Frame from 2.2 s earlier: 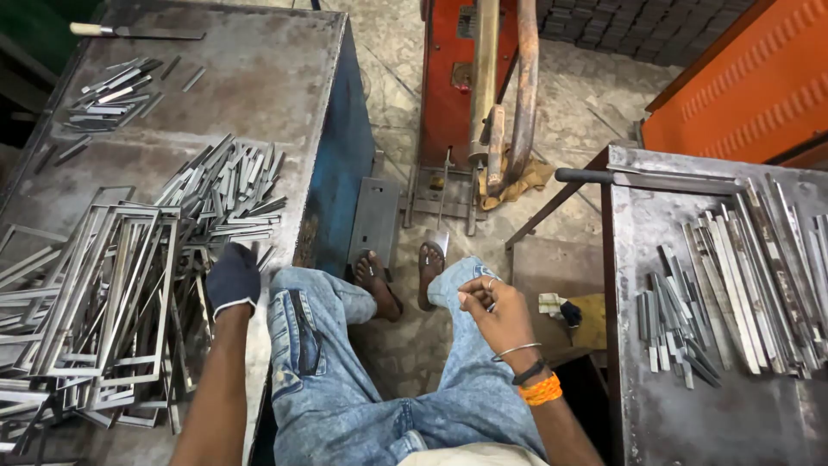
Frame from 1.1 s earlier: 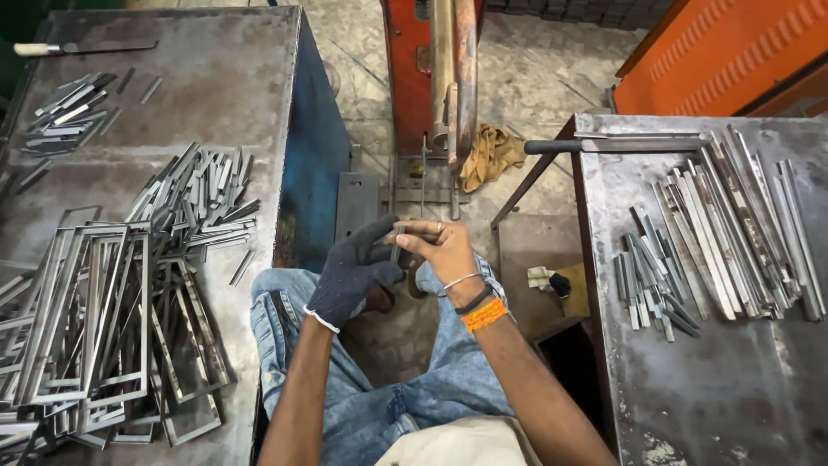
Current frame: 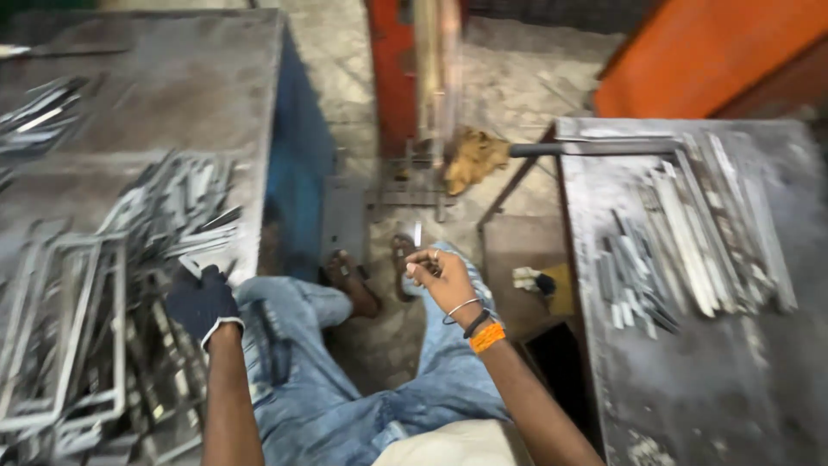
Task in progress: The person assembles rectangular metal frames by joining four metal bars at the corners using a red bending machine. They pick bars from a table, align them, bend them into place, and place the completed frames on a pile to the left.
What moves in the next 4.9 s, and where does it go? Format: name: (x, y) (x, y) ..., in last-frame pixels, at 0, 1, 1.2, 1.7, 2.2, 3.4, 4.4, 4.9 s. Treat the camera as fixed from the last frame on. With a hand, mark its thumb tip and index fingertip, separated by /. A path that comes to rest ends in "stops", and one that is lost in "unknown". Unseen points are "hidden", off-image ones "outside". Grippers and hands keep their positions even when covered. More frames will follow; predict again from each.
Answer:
short metal bar: (334, 246) (425, 241) (420, 231) (423, 187) (438, 177) (409, 190) (312, 264) (310, 260)
short metal bar: (190, 267) (237, 287) stops
long metal bar: hidden (704, 240) (702, 252) (537, 196) (557, 182) (525, 188) (407, 238) (408, 233)
left hand: (209, 268)/(206, 274) (435, 256)/(427, 229) (423, 235)/(422, 222) (426, 198)/(416, 165) (441, 184)/(432, 164) (415, 201)/(372, 159) (448, 232)/(452, 229) (448, 226)/(455, 224)
right hand: (415, 268)/(409, 262) (694, 246)/(696, 246) (708, 241)/(699, 239) (510, 193)/(527, 190) (518, 181)/(535, 174) (496, 196)/(503, 181) (613, 267)/(620, 269) (619, 259)/(626, 262)

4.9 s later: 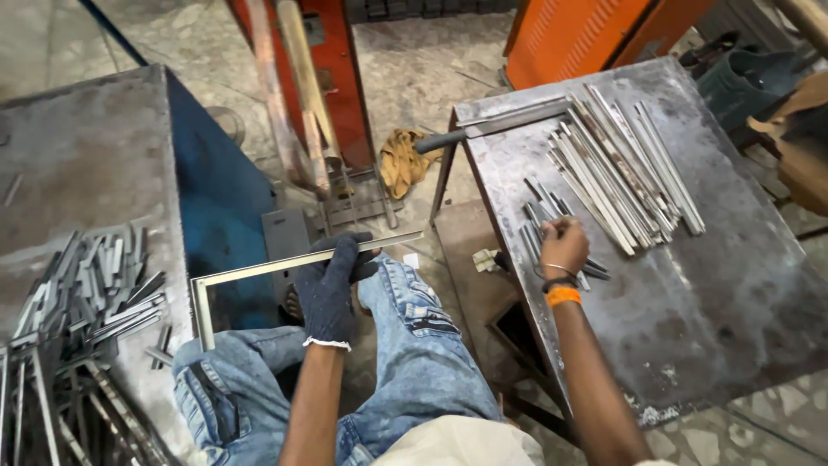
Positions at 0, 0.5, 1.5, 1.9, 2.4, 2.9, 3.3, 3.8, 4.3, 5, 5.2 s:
short metal bar: (203, 315) (105, 345) (74, 325) (80, 339) (253, 375) (374, 401) (383, 407) (348, 424) (362, 436) (373, 435) (373, 434)
long metal bar: (308, 259) (226, 256) (193, 239) (196, 248) (336, 250) (348, 300) (351, 303) (273, 331) (282, 330) (295, 329) (297, 325)
short metal bar: (549, 229) (359, 220) (334, 203) (336, 211) (407, 220) (374, 200) (374, 198) (258, 209) (266, 194) (277, 195) (280, 195)
long metal bar: hidden hidden hidden hidden hidden hidden (588, 197) (478, 262) (365, 303) stops
left hand: (346, 242)/(356, 238) (251, 236)/(265, 227) (227, 215)/(241, 209) (228, 217)/(243, 213) (334, 256)/(319, 234) (355, 268)/(360, 260) (358, 266)/(368, 258) (268, 296)/(247, 262) (274, 292)/(250, 252) (288, 289)/(266, 251) (288, 289)/(265, 254)
right hand: (542, 227)/(548, 228) (356, 236)/(358, 200) (332, 212)/(332, 181) (333, 217)/(339, 178) (410, 227)/(422, 184) (572, 205)/(575, 202) (575, 207)/(583, 209) (470, 222)/(482, 193) (346, 278)/(345, 233) stops

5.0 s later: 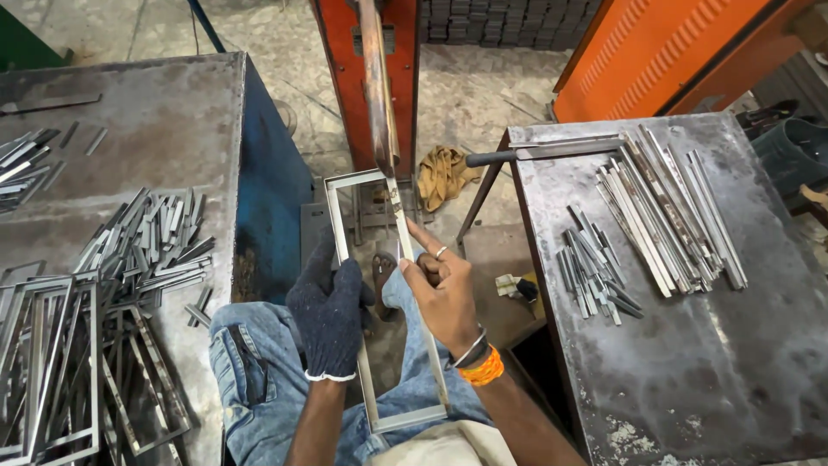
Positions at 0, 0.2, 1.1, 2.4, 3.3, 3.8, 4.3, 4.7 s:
short metal bar: (410, 418) (410, 418) (616, 208) (608, 204) (612, 200) (567, 227) (481, 240) (412, 250)
long metal bar: (351, 306) (353, 302) (507, 237) (508, 237) (510, 235) (466, 260) (316, 311) (298, 310)
short metal bar: (356, 179) (359, 179) (397, 201) (397, 208) (399, 207) (362, 234) (196, 303) (161, 302)
long metal bar: (418, 291) (418, 291) (507, 173) (504, 179) (507, 175) (465, 201) (308, 248) (281, 246)
left hand: (352, 266)/(334, 229) (351, 266)/(334, 231) (456, 280)/(436, 243) (400, 196)/(392, 178) (400, 193)/(393, 177) (350, 226)/(377, 244) (393, 242)/(399, 234) (273, 219)/(314, 249)
right hand: (403, 265)/(408, 220) (404, 266)/(409, 221) (454, 205)/(452, 167) (457, 191)/(425, 168) (453, 188)/(429, 167) (417, 211)/(395, 193) (404, 239)/(394, 206) (409, 246)/(413, 215)

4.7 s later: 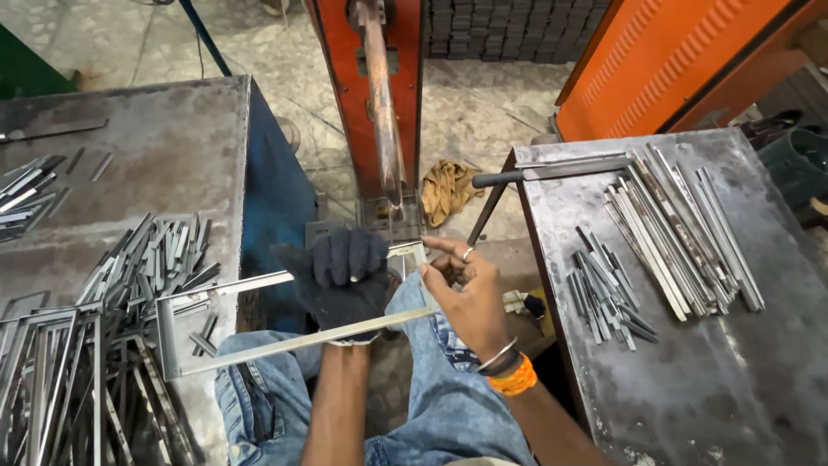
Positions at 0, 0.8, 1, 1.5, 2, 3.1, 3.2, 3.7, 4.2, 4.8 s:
short metal bar: (424, 276) (413, 247) (416, 249) (377, 286) hidden hidden hidden hidden hidden hidden
short metal bar: (203, 344) (203, 344) (203, 344) (203, 344) (203, 344) (203, 344) (203, 344) (203, 344) (203, 344) (207, 323)
long metal bar: (308, 340) (300, 304) (304, 308) (238, 351) (198, 374) hidden hidden hidden hidden hidden
short metal bar: (167, 338) (165, 301) (170, 307) (90, 343) (183, 285) hidden hidden hidden hidden hidden
long metal bar: (290, 274) (280, 242) (285, 247) (232, 280) (156, 362) hidden hidden hidden hidden hidden
left hand: (282, 248)/(324, 278) (277, 202)/(313, 248) (281, 211)/(317, 254) (255, 236)/(283, 286) (168, 376)/(148, 381) (188, 414)/(185, 423) (182, 421)/(180, 430) (206, 410)/(204, 414) (200, 364)/(194, 370) (223, 320)/(210, 334)
right hand: (420, 270)/(424, 238) (410, 233)/(409, 209) (413, 239)/(412, 215) (397, 275)/(412, 257) (411, 366)/(413, 354) (412, 371)/(413, 358) (416, 371)/(416, 358) (415, 366)/(417, 354) (420, 371)/(419, 357) (430, 364)/(430, 352)

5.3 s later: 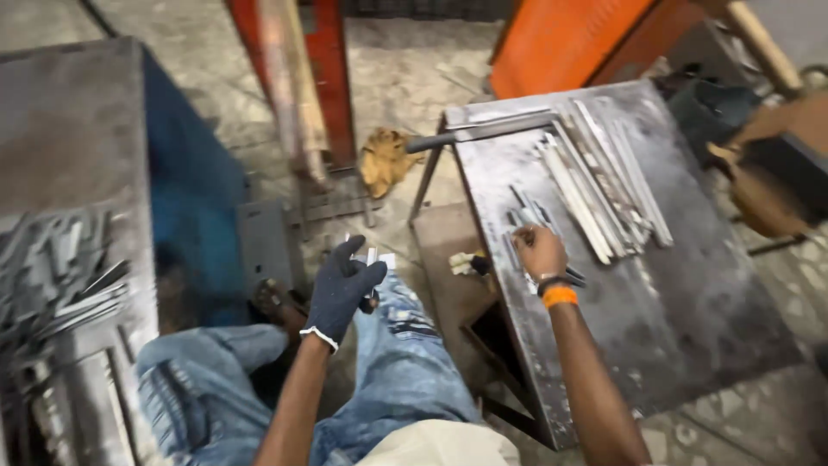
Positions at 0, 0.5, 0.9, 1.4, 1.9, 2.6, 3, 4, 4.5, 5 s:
short metal bar: (371, 260) hidden hidden hidden (337, 261) (321, 197) (325, 190) (322, 187) (295, 212) (213, 290)
long metal bar: hidden hidden hidden (571, 194) (578, 173) (440, 173) (441, 174) (445, 171) (411, 208) (330, 256)
left hand: (381, 268)/(364, 243) (396, 267)/(397, 252) (397, 269)/(399, 256) (396, 272)/(399, 260) (338, 263)/(340, 247) (332, 206)/(309, 176) (330, 196)/(322, 180) (328, 191)/(292, 164) (302, 221)/(245, 182) (370, 254)/(367, 235)
right hand: (514, 238)/(519, 235) (560, 208)/(563, 199) (549, 204)/(556, 200) (543, 205)/(547, 202) (570, 177)/(574, 177) (390, 188)/(376, 164) (386, 186)/(378, 168) (384, 178)/(377, 162) (374, 213)/(365, 191) (393, 249)/(391, 247)

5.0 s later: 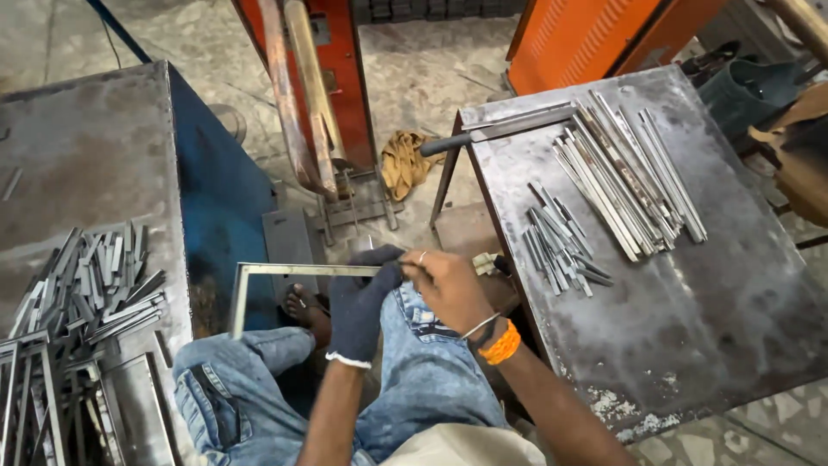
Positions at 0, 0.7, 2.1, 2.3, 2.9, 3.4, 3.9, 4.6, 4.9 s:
short metal bar: (239, 303) (200, 309) (87, 336) (92, 329) (104, 326) (271, 363) (381, 387) stops
long metal bar: (349, 271) (308, 259) (209, 250) (210, 245) (226, 243) (336, 282) (318, 314) stops
short metal bar: hidden hidden (350, 206) (349, 203) (357, 211) (420, 247) (306, 219) (296, 218) (294, 219)
left hand: (388, 268)/(386, 249) (343, 247)/(348, 241) (247, 223)/(255, 219) (252, 220)/(257, 217) (260, 225)/(272, 235) (339, 277)/(334, 262) (314, 286)/(321, 286) (305, 286)/(309, 280) (308, 286)/(312, 280)
right hand: (411, 263)/(410, 262) (544, 198)/(547, 196) (346, 210)/(351, 191) (347, 207)/(354, 189) (350, 215)/(374, 174) (413, 246)/(434, 222) (597, 212)/(610, 204) (588, 220)/(594, 221) (589, 221)/(591, 220)

